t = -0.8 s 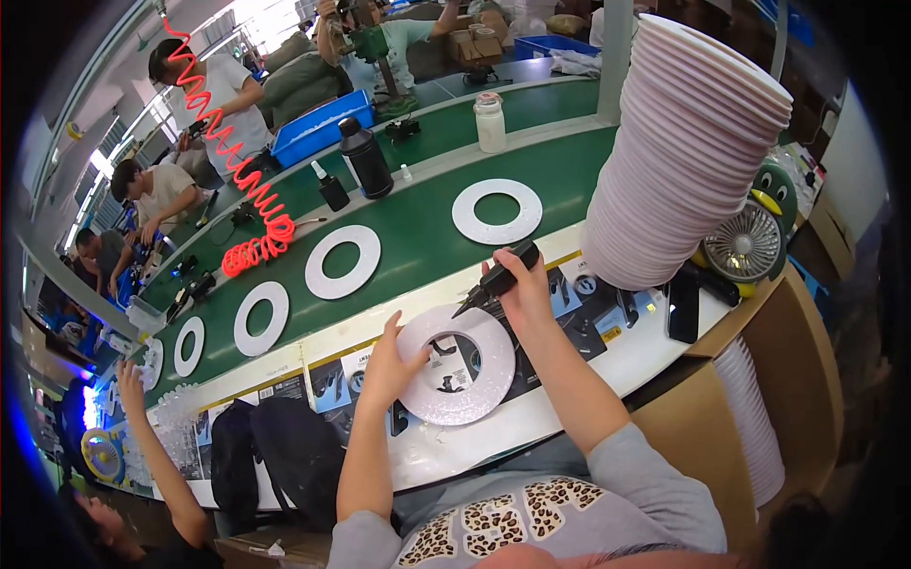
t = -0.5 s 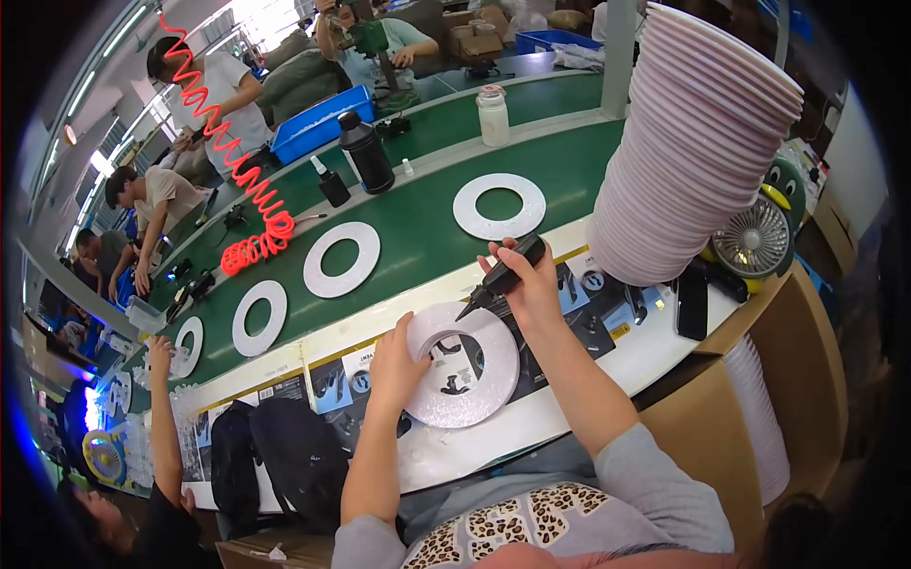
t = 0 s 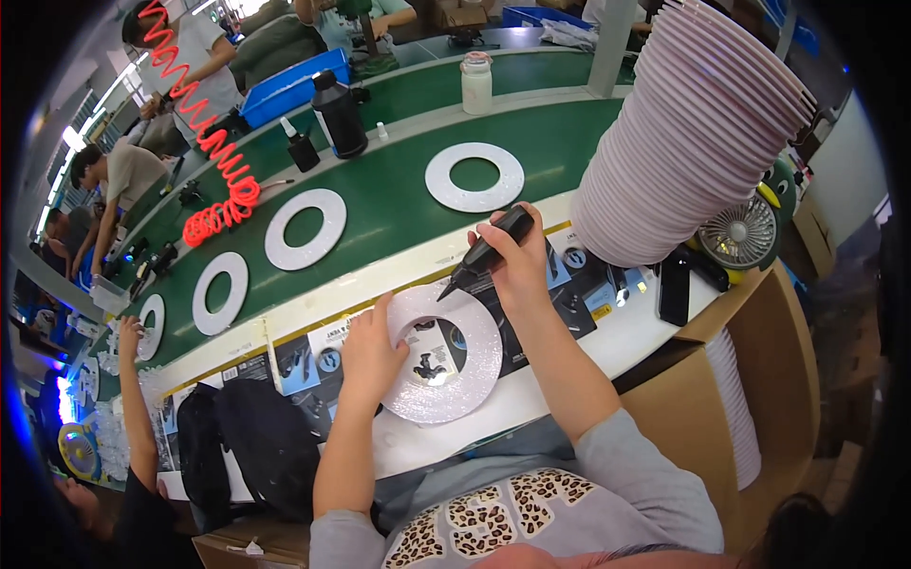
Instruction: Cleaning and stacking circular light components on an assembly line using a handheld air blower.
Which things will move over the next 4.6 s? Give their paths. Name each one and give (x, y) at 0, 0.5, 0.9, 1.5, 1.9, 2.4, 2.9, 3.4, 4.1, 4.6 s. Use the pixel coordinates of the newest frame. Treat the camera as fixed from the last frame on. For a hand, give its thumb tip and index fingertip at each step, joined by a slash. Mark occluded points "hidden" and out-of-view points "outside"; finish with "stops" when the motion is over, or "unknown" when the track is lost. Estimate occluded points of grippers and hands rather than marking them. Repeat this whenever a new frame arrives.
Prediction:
black squeeze bottle with pointed nozzle: (488, 249) (489, 263) (490, 278) (491, 288) (490, 290) (490, 289) (507, 272) (508, 270) (505, 269) (454, 239)
left hand: (401, 347)/(388, 298) (410, 351)/(400, 302) (362, 293)/(375, 289) (353, 293)/(368, 295) unknown
right hand: (484, 231)/(510, 208) (452, 268)/(485, 226) (527, 232)/(486, 245) (513, 240)/(487, 267) (510, 243)/(485, 269) (510, 243)/(485, 268) (537, 228)/(505, 246) (539, 227)/(510, 249) (534, 223)/(506, 246) (470, 181)/(450, 212)

